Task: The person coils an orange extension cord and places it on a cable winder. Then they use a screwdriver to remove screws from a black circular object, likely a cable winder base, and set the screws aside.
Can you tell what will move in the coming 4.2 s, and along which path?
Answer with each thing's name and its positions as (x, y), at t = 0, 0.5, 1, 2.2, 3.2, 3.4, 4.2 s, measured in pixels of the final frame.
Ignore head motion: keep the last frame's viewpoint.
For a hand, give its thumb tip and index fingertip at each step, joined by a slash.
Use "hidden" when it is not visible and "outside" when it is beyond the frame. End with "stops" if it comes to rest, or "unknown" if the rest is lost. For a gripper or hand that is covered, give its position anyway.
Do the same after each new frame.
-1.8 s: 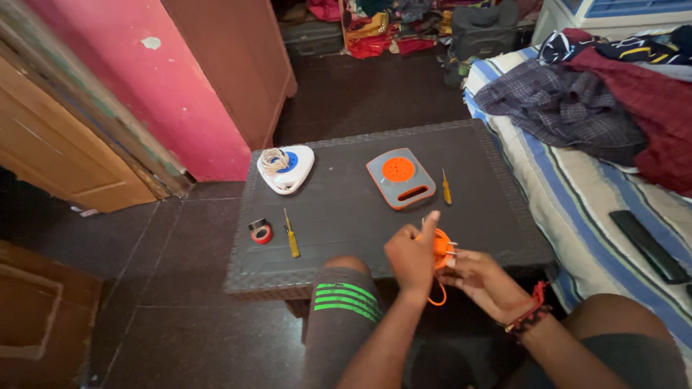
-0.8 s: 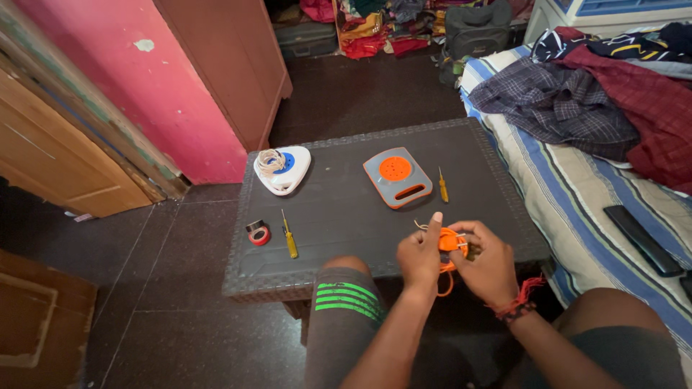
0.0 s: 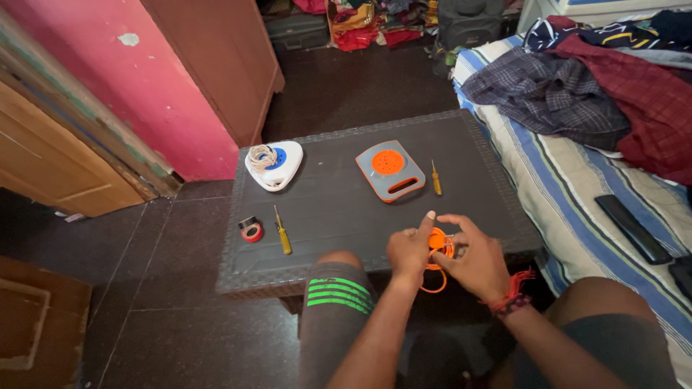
orange extension cord: (439, 247) (410, 237) (410, 230) (435, 251) (445, 250) (447, 251) (450, 252)
left hand: (431, 216)/(430, 243) (399, 205)/(402, 232) (388, 199)/(406, 215) (423, 211)/(419, 234) (435, 216)/(432, 247) (437, 217)/(436, 249) (453, 252)/(441, 235)
right hand: (438, 257)/(443, 222) (473, 232)/(464, 234) (509, 228)/(502, 225) (455, 252)/(442, 250) (440, 263)/(433, 250) (446, 256)/(440, 246) (459, 249)/(458, 235)

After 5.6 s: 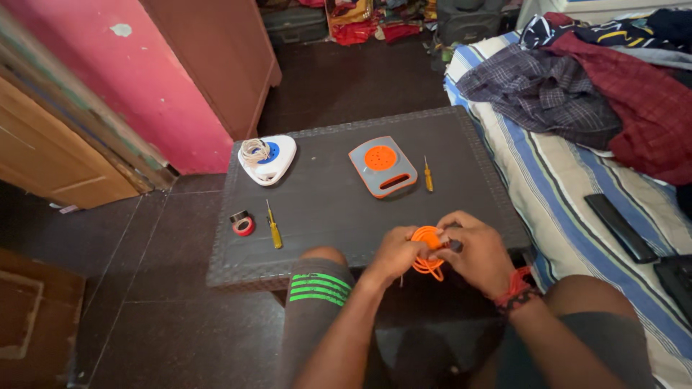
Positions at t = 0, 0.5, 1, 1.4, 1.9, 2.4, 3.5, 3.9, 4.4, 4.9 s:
orange extension cord: (427, 250) (437, 240) (450, 256) (454, 253) (442, 238) (427, 236) (429, 224) (426, 228) (427, 225) (425, 232)
left hand: (424, 250)/(429, 245) (427, 240)/(434, 234) (438, 259)/(451, 247) (452, 258)/(461, 244) (443, 237)/(436, 223) (424, 232)/(420, 217) (437, 223)/(424, 207) (436, 226)/(421, 212) (427, 217)/(421, 210) (419, 228)/(417, 216)
right hand: (435, 254)/(437, 240) (468, 216)/(469, 216) (499, 200)/(496, 204) (452, 224)/(451, 228) (454, 236)/(446, 231) (432, 244)/(429, 237) (448, 228)/(440, 217) (443, 232)/(442, 225) (457, 218)/(458, 214) (454, 227)/(445, 218)

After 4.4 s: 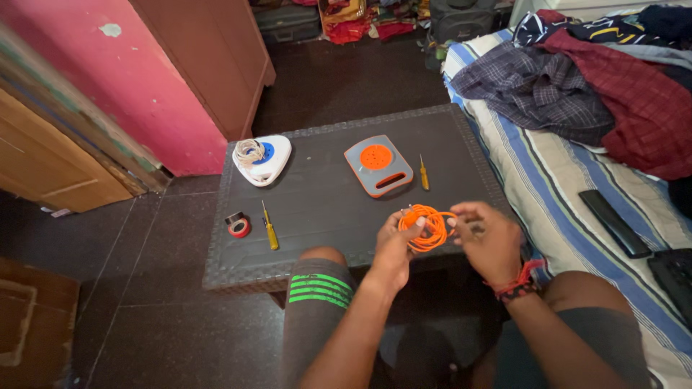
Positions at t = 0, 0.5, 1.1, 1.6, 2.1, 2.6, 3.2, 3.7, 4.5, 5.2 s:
orange extension cord: (423, 228) (421, 235) (422, 232) (416, 232) (415, 230) (420, 228) (412, 224) (415, 229) (434, 236) (396, 235)
left hand: (423, 220)/(417, 213) (415, 231)/(413, 218) (424, 237)/(415, 217) (425, 240)/(419, 221) (425, 242)/(419, 219) (416, 229)/(411, 216) (406, 223)/(406, 214) (414, 227)/(412, 219) (455, 242)/(441, 233) (387, 217)/(390, 223)
right hand: (452, 221)/(454, 217) (450, 230)/(440, 221) (439, 240)/(433, 226) (434, 245)/(428, 236) (429, 248)/(424, 235) (435, 229)/(428, 232) (423, 242)/(432, 272) (424, 245)/(437, 270) (445, 238)/(448, 231) (428, 257)/(421, 239)

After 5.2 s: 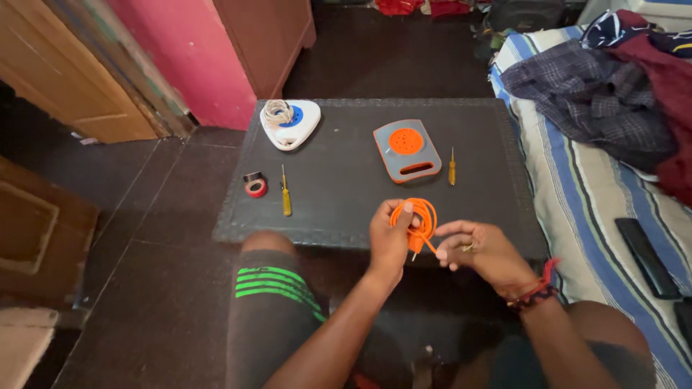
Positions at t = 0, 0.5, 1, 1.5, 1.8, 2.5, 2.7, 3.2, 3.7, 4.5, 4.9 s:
orange extension cord: (415, 223) (432, 229) (434, 228) (437, 222) (452, 236) (430, 236) (435, 238) (439, 240) (434, 239) (424, 234) (425, 229)
left hand: (409, 202)/(411, 209) (425, 214)/(427, 218) (436, 221)/(430, 208) (431, 214)/(424, 204) (455, 231)/(452, 222) (431, 221)/(426, 216) (435, 223)/(431, 221) (439, 220)/(438, 223) (437, 222)/(434, 222) (427, 214)/(423, 216) (423, 212)/(423, 203)
right hand: (444, 251)/(440, 231) (464, 229)/(480, 212) (450, 227)/(451, 220) (466, 226)/(471, 204) (475, 233)/(467, 215) (446, 235)/(435, 237) (440, 239)/(430, 236) (433, 239)/(428, 237) (440, 246)/(443, 231) (441, 235)/(442, 228) (453, 225)/(451, 230)

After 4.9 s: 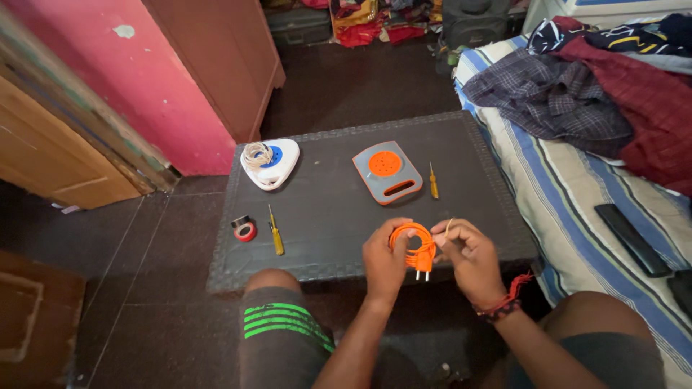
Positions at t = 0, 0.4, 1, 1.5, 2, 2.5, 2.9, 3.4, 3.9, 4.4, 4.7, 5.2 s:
orange extension cord: (413, 246) (428, 242) (428, 252) (421, 251) (425, 246) (434, 252) (434, 248) (434, 248) (430, 253) (427, 254) (425, 256) (429, 250)
left hand: (409, 230)/(407, 222) (428, 245)/(415, 232) (417, 249)/(411, 244) (434, 260)/(418, 249) (425, 239)/(412, 241) (423, 237)/(421, 228) (427, 242)/(430, 228) (433, 249)/(429, 245) (429, 251)/(427, 249) (421, 246)/(420, 247) (422, 247)/(411, 242) (420, 243)/(426, 247)
right hand: (439, 239)/(438, 244) (454, 231)/(449, 231) (438, 243)/(437, 237) (435, 244)/(435, 241) (449, 237)/(444, 235) (445, 235)/(442, 233) (449, 234)/(441, 231) (441, 239)/(440, 233) (436, 243)/(434, 236) (431, 249)/(424, 241) (432, 252)/(428, 245) (434, 243)/(435, 236)

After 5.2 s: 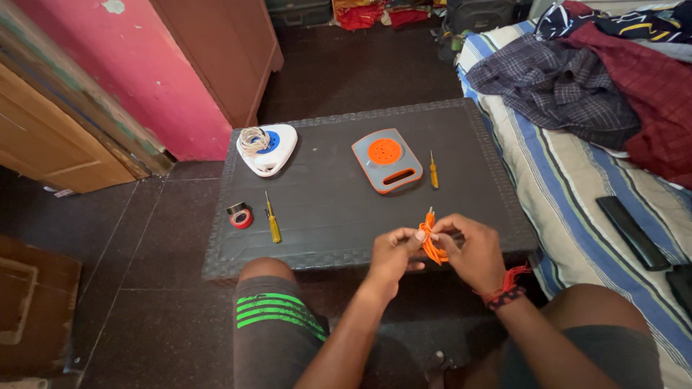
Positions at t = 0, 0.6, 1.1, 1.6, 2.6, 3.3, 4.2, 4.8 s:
orange extension cord: (430, 240) (428, 237) (427, 245) (426, 246) (416, 238) (413, 237) (412, 234) (395, 231)
left hand: (421, 233)/(427, 237) (423, 232)/(425, 238) (419, 229)/(414, 218) (415, 230)/(420, 232) (411, 236)/(418, 236) (407, 231)/(411, 240) (405, 221)/(419, 233) (410, 236)/(402, 228)
right hand: (435, 233)/(437, 226) (435, 238)/(432, 227) (436, 235)/(432, 212) (430, 236)/(429, 222) (420, 245)/(419, 242) (417, 242)/(419, 237) (420, 249)/(414, 244) (424, 237)/(425, 226)

